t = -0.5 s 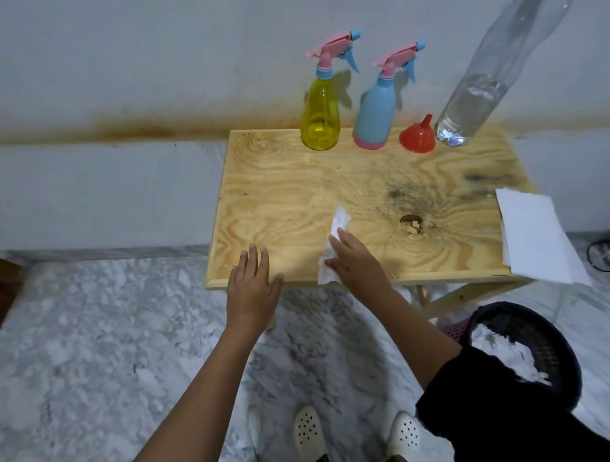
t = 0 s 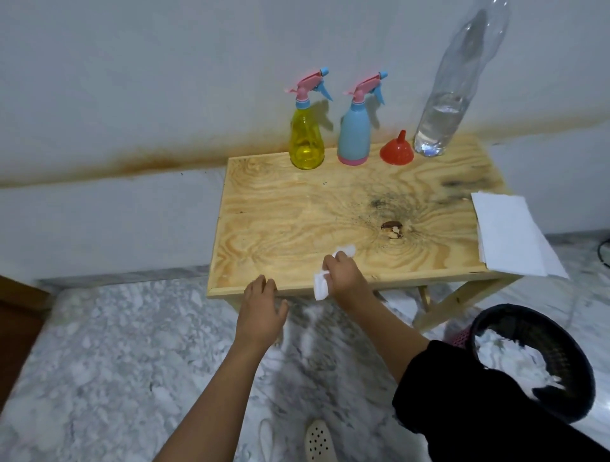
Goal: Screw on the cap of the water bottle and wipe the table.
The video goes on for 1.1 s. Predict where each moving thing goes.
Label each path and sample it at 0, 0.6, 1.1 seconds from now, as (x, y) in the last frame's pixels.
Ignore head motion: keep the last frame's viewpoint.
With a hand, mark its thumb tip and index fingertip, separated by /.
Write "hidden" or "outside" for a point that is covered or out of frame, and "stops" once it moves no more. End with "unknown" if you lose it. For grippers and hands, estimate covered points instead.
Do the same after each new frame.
crumpled white tissue: (329, 273) (515, 347) outside
left hand: (284, 297)/(273, 280) (464, 327)/(454, 337) (583, 360)/(584, 366)
right hand: (335, 277)/(330, 272) (526, 336)/(524, 334) outside

